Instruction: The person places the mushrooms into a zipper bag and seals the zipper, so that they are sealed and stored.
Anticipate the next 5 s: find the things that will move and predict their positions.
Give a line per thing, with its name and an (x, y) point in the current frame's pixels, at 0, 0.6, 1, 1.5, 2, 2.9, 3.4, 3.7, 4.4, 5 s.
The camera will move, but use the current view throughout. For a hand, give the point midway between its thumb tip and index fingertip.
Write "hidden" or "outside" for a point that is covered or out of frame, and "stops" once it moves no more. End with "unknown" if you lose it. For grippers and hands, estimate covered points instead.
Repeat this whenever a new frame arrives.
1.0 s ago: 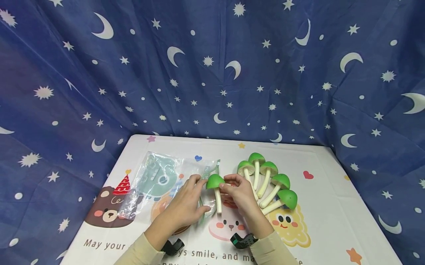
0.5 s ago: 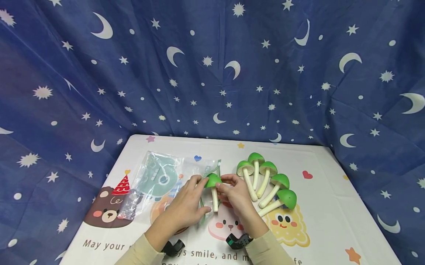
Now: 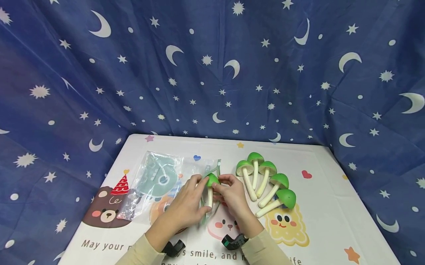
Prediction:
green-capped toy mushroom: (211, 188) (209, 189) (206, 189) (204, 191) hidden hidden hidden hidden (182, 182) (182, 182)
right hand: (214, 181) (213, 183) (213, 183) (213, 185) (210, 188) (209, 188) (204, 187) (207, 186) (222, 178) (233, 173)

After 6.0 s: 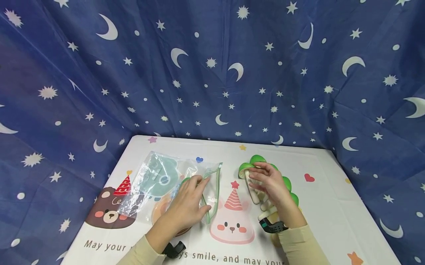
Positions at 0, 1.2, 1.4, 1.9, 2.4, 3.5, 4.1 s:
green-capped toy mushroom: (248, 179) (248, 179) (247, 179) (246, 180) (245, 180) (243, 186) (244, 186)
right hand: (253, 169) (253, 166) (252, 166) (248, 165) (245, 167) (242, 171) (242, 170)

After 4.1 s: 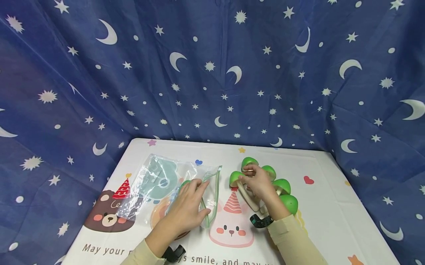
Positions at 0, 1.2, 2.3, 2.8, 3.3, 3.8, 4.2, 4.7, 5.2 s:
green-capped toy mushroom: (242, 188) (237, 191) (218, 196) (214, 196) (212, 194) (211, 195) (212, 197) stops
right hand: (241, 172) (238, 175) (221, 180) (219, 180) (217, 180) (214, 182) (216, 184) (221, 191) (224, 202)

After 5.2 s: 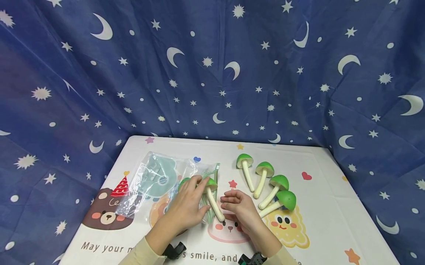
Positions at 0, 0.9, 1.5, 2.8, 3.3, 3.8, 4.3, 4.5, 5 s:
green-capped toy mushroom: (211, 197) (210, 194) (209, 193) (209, 189) (209, 189) (209, 189) (208, 189) (207, 189) (200, 185)
right hand: (223, 198) (224, 201) (218, 200) (208, 201) (210, 200) (217, 187) (217, 186) stops

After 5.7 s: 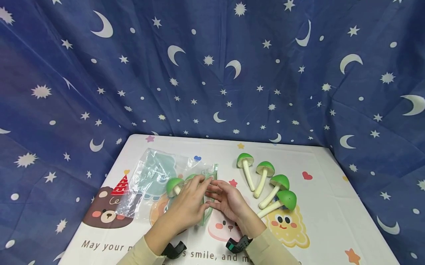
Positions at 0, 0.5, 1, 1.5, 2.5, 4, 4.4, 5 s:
right hand: (212, 182) (211, 182) (208, 183) (212, 182) (223, 182) (249, 184) (260, 183) (274, 185)

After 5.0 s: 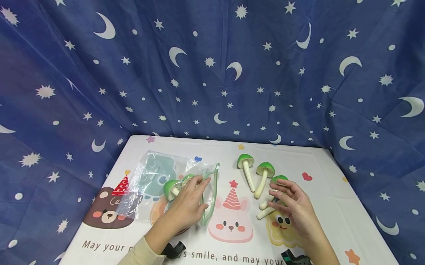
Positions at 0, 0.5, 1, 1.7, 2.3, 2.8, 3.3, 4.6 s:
green-capped toy mushroom: (272, 208) (272, 208) (272, 208) (272, 208) (279, 205) (279, 206) (276, 212) (246, 200)
right hand: (274, 186) (287, 188) (298, 192) (295, 199) (291, 200) (291, 199) (287, 201) (260, 188)

